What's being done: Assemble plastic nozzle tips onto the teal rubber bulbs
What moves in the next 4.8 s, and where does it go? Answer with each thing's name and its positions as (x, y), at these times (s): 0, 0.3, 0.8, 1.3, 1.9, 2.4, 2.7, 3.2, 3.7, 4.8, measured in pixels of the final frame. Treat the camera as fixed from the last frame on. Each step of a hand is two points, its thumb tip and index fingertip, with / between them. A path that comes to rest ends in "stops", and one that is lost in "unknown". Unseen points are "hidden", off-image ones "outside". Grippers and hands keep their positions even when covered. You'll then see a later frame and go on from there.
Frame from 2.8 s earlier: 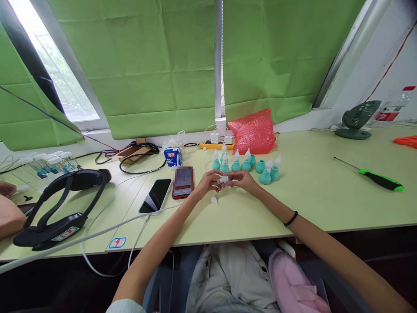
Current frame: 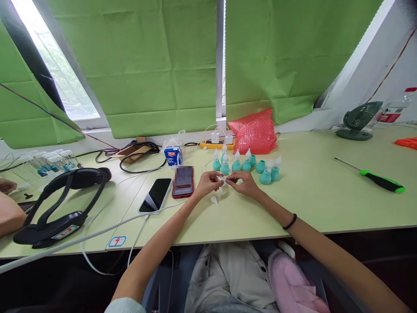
teal rubber bulb: (253, 161) (253, 161) (253, 161) hidden hidden (259, 136) (230, 185) (226, 186) (233, 183) (233, 185)
left hand: (224, 183)/(225, 178) (225, 181)/(224, 178) (225, 180)/(223, 179) (223, 178)/(221, 179) (223, 178)/(221, 179) (222, 176)/(221, 176) (215, 170)/(216, 168) (218, 170)/(220, 174) (221, 178)/(223, 173) (226, 185)/(227, 182)
right hand: (226, 182)/(225, 182) (226, 181)/(225, 182) (227, 180)/(225, 181) (258, 152)/(256, 145) (250, 156)/(251, 154) (257, 141)/(261, 137) (230, 182)/(230, 178) (224, 189)/(224, 187) (228, 185)/(228, 181) (226, 188)/(229, 188)

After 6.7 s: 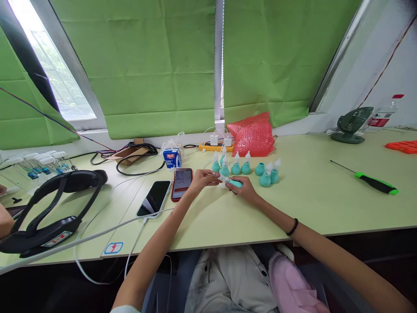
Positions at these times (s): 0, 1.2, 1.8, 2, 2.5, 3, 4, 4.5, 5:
teal rubber bulb: (236, 183) (233, 185) (211, 183) stops
translucent plastic nozzle base: (226, 180) (227, 177) (212, 174) stops
white cone nozzle tip: (222, 178) (224, 174) (212, 168) stops
translucent plastic nozzle base: hidden hidden (223, 184) (223, 184) (227, 185) (232, 187) (230, 191) stops
left hand: (220, 176)/(221, 177) (223, 174)/(223, 173) (215, 172)/(212, 166) (214, 174)/(211, 165) (231, 191)/(238, 186) (231, 191)/(236, 186) (230, 195)/(230, 192) stops
right hand: (227, 184)/(227, 187) (227, 179)/(225, 184) (235, 181)/(231, 180) (242, 179)/(238, 183) (241, 184)/(236, 180) (231, 183)/(228, 179) (236, 188)/(232, 188) (232, 189)/(231, 185) (232, 190)/(231, 186)

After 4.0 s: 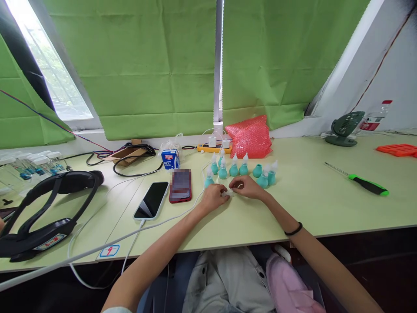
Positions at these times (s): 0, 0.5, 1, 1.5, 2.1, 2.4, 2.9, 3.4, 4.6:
right hand: (235, 190)/(231, 189) (230, 191)/(229, 187) (231, 191)/(229, 187) (231, 190)/(229, 188) (231, 192)/(229, 188) (231, 191)/(229, 187) (230, 190)/(229, 187) (229, 191)/(229, 188) (226, 189)/(227, 191)

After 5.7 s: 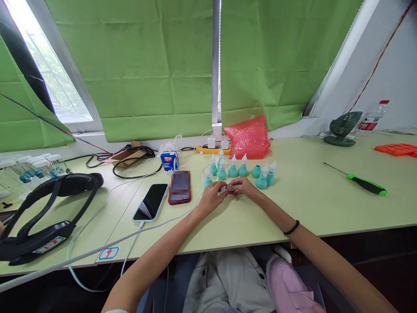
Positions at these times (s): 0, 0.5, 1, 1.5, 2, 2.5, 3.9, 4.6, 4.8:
teal rubber bulb: (256, 171) (256, 171) (256, 171) (256, 171) (256, 171) (256, 171) (231, 193) (225, 191) (224, 190)
translucent plastic nozzle base: (225, 189) (231, 178) (231, 177) (234, 182) (233, 184) hidden hidden (230, 179) (228, 180)
left hand: (228, 191)/(228, 186) (220, 186)/(223, 175) (222, 193)/(227, 186) (226, 195)/(228, 185) (225, 196)/(227, 191) (226, 195)/(229, 191) (228, 197)/(230, 189) (228, 197)/(224, 190) (228, 197)/(225, 189)
right hand: (226, 188)/(226, 190) (233, 176)/(232, 176) (233, 172)/(235, 177) (231, 175)/(231, 179) (233, 179)/(230, 181) (255, 163)/(259, 159) (238, 198)/(232, 187) (231, 175)/(231, 174) (229, 176)/(232, 177)

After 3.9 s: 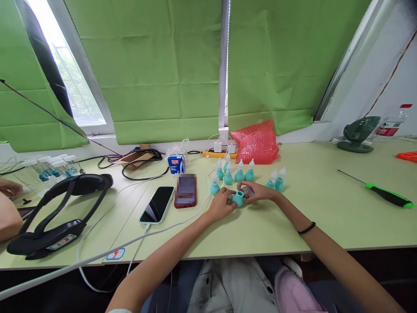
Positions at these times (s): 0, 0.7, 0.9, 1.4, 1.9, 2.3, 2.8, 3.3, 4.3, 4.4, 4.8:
teal rubber bulb: (238, 198) (233, 196) (232, 195) (231, 196) (231, 198) (234, 199) (232, 200) (231, 205) (237, 200) stops
translucent plastic nozzle base: hidden (238, 184) (236, 186) (238, 190) (239, 195) (240, 197) (239, 196) (242, 201) (241, 200) stops
left hand: (236, 203)/(238, 194) (236, 203)/(232, 196) (236, 202)/(232, 194) (235, 201)/(233, 194) (237, 200)/(236, 198) (237, 201)/(235, 196) (238, 202)/(236, 199) (242, 202)/(238, 204) (240, 203)/(237, 199) stops
right hand: (246, 204)/(240, 192) (239, 180)/(239, 179) (237, 181)/(240, 182) (236, 184)/(242, 187) (234, 188)/(242, 193) (233, 190)/(241, 193) (234, 185)/(239, 194) (236, 190)/(247, 199) (233, 194)/(231, 194) unknown

